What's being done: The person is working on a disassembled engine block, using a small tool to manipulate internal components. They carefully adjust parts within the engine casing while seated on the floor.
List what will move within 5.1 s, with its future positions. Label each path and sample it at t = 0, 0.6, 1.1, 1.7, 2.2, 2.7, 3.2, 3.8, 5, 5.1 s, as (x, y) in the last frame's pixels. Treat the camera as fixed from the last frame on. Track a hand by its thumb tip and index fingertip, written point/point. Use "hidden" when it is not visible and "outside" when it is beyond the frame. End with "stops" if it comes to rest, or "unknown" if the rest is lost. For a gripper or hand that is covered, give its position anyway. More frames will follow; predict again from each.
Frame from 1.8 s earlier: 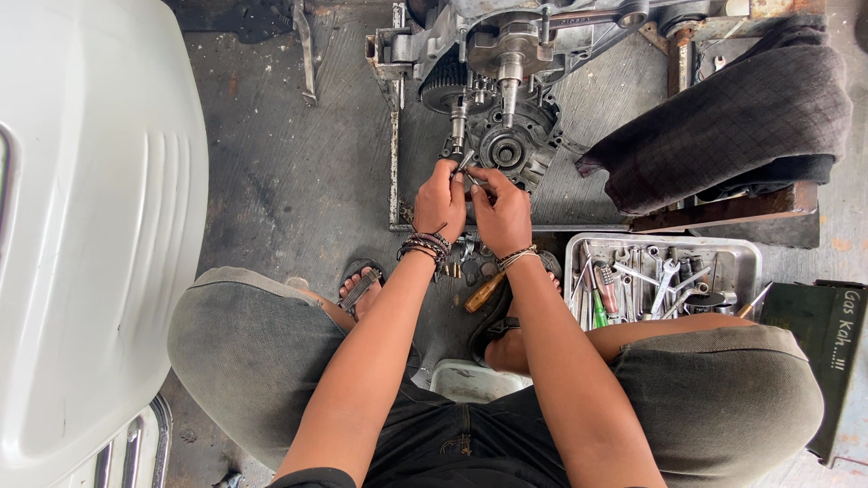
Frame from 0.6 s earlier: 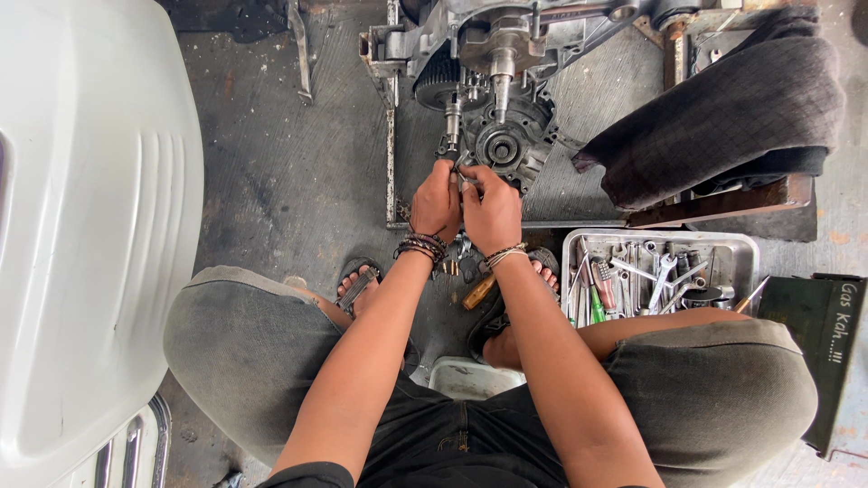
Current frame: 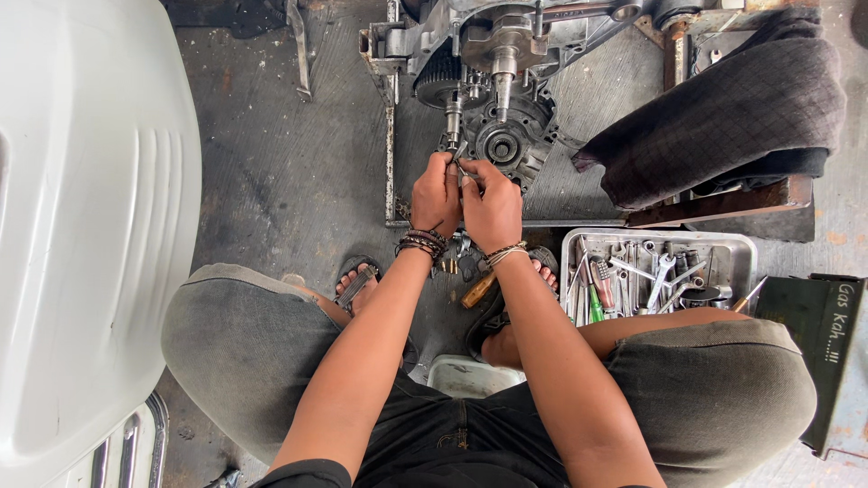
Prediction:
blue-handled screwdriver: (471, 176) (471, 178) (471, 179) (502, 189) (501, 203) (500, 206) (504, 205) (499, 201) (498, 187) (498, 186)
thin metal plunger rod: (457, 156) (457, 157) (457, 160) (475, 170) (478, 175) (476, 177) (479, 173) (473, 174) (472, 180) (471, 181)
left hand: (450, 163)/(455, 163) (449, 167)/(453, 165) (448, 167)/(453, 164) (464, 177)/(475, 188) (473, 186)/(476, 195) (466, 181)/(466, 190) (474, 185)/(478, 196) (468, 185)/(470, 195) (464, 189)/(469, 202) (465, 188)/(468, 203)
right hand: (471, 179)/(461, 161) (470, 181)/(459, 167) (468, 180)/(456, 166) (490, 164)/(479, 162) (488, 171)/(475, 169) (485, 173)/(473, 172) (490, 167)/(476, 167) (481, 168)/(468, 167) (482, 174)/(475, 178) (482, 173)/(473, 177)

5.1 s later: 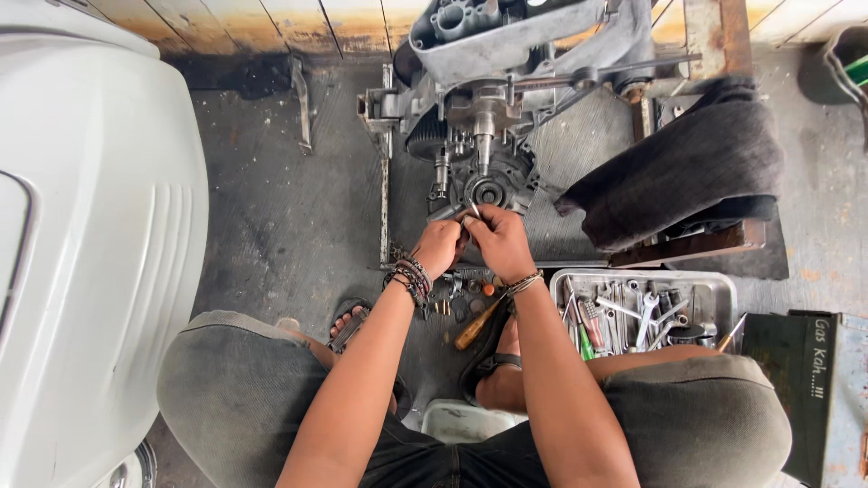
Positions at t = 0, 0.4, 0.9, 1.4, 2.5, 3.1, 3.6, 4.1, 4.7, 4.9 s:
blue-handled screwdriver: (484, 228) (486, 225) (495, 232) (494, 228) (513, 224) (488, 210) (485, 209) (478, 202) (473, 203) (471, 204)
thin metal plunger rod: (460, 224) (463, 221) (463, 231) (464, 221) (467, 204) (466, 181) stops
left hand: (455, 230)/(458, 244) (458, 228)/(463, 240) (469, 212)/(473, 203) (464, 208)/(471, 194) (465, 201)/(473, 221) (445, 191)/(461, 200) stops
right hand: (469, 216)/(460, 220) (469, 212)/(459, 216) (480, 205)/(469, 209) (487, 192)/(471, 206) (500, 187)/(492, 197) (474, 197)/(478, 172) (473, 201)/(475, 169) (475, 200)/(465, 181) (474, 203)/(463, 187) (470, 202)/(460, 187)

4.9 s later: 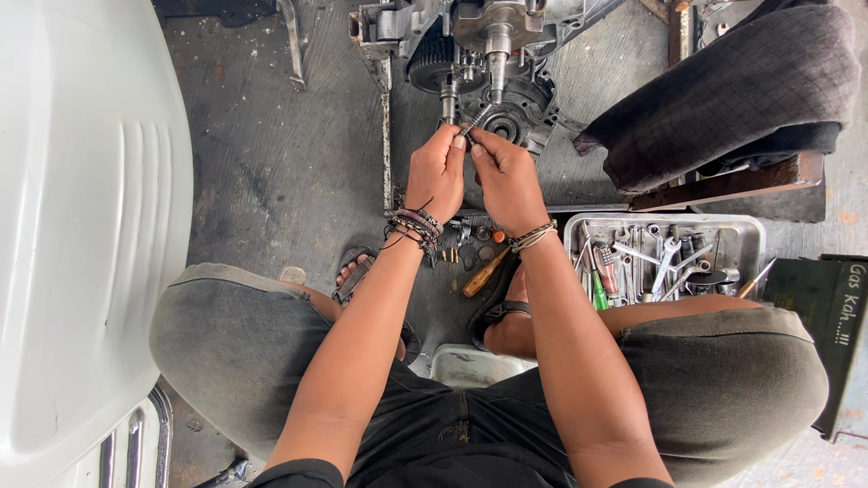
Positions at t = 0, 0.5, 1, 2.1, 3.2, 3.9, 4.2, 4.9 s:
left hand: (456, 136)/(468, 144) (458, 137)/(469, 150) (457, 135)/(467, 147) (465, 146)/(467, 158) (466, 149)/(466, 156) (464, 147)/(464, 156) (463, 141)/(461, 143) (470, 152)/(471, 143)
right hand: (478, 145)/(466, 128) (482, 143)/(473, 127) (473, 141)/(468, 125) (484, 147)/(474, 136) (484, 155)/(473, 143) (472, 152)/(464, 141) (475, 140)/(464, 125) (489, 154)/(478, 141)

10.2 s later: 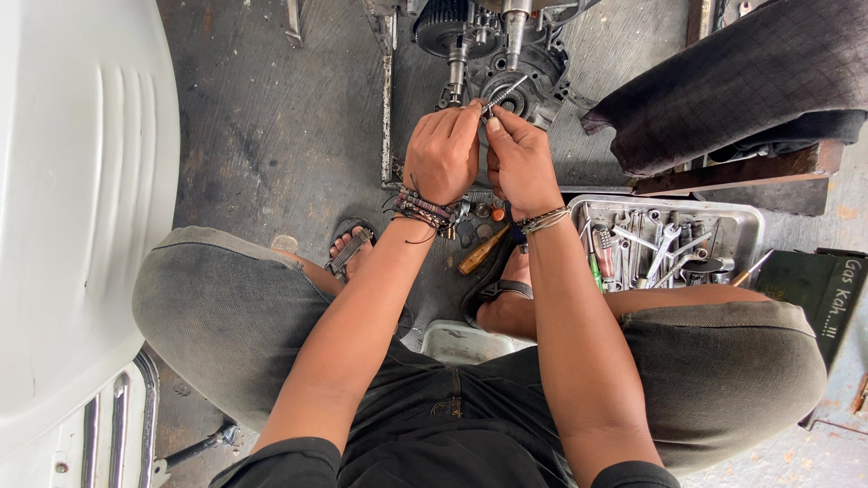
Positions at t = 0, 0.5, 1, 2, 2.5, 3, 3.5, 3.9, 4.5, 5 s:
blue-handled screwdriver: (509, 183) (517, 155) (518, 150) (502, 159) (510, 154) (524, 151) (516, 151) (518, 152) (516, 154) (507, 167)
thin metal plunger rod: (500, 96) (501, 96) (492, 98) (475, 98) (466, 95) (450, 106) (463, 102) (459, 102) (451, 97) (428, 122)
left hand: (477, 116)/(481, 103) (480, 108)/(487, 96) (482, 101)/(486, 89) (483, 97)/(486, 92) (472, 96)/(477, 91) (445, 82)/(453, 96) (488, 103)/(490, 106) (488, 100)/(488, 106) (476, 101)/(482, 94) (454, 134)/(455, 138)
right hand: (493, 121)/(483, 105) (508, 103)/(502, 83) (515, 98)/(508, 94) (501, 104)/(499, 97) (513, 99)/(512, 101) (542, 98)/(532, 100) (511, 111)/(504, 106) (529, 98)/(510, 102) (506, 106)/(501, 109) (486, 123)/(476, 127)

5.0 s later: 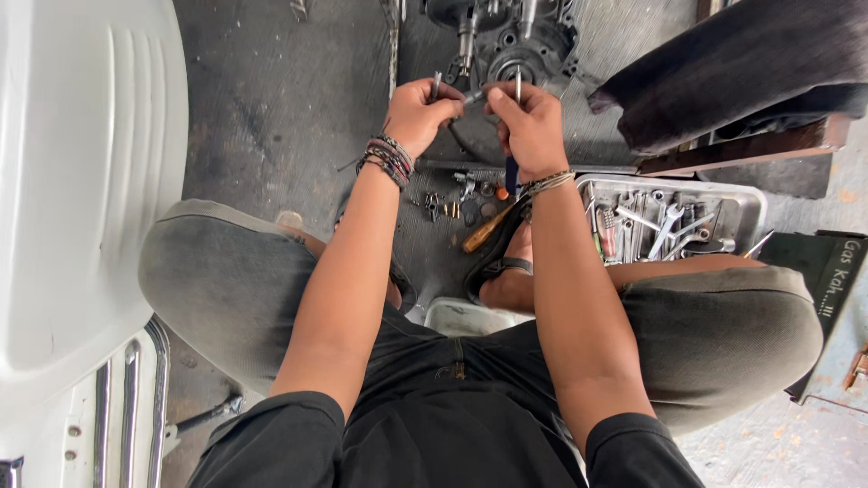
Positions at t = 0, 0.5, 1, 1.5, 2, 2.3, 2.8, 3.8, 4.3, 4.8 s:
blue-handled screwdriver: (514, 136) (518, 140) (519, 142) (511, 140) (482, 155) (478, 142) (513, 119) outside (646, 6) (649, 8)
thin metal plunger rod: (435, 89) (402, 178) (413, 176) (425, 175) (428, 103) (438, 95) (467, 79) outside outside outside
left hand: (461, 102)/(462, 107) (406, 182)/(397, 187) (418, 187)/(412, 200) (425, 178)/(415, 186) (428, 92)/(442, 80) (440, 88)/(449, 71) (457, 71)/(468, 67) outside outside outside
right hand: (494, 90)/(484, 95) (505, 91)/(493, 96) (505, 93)/(496, 101) (492, 96)/(486, 104) (478, 110)/(464, 122) (473, 99)/(466, 115) (490, 86)/(495, 93) outside outside outside

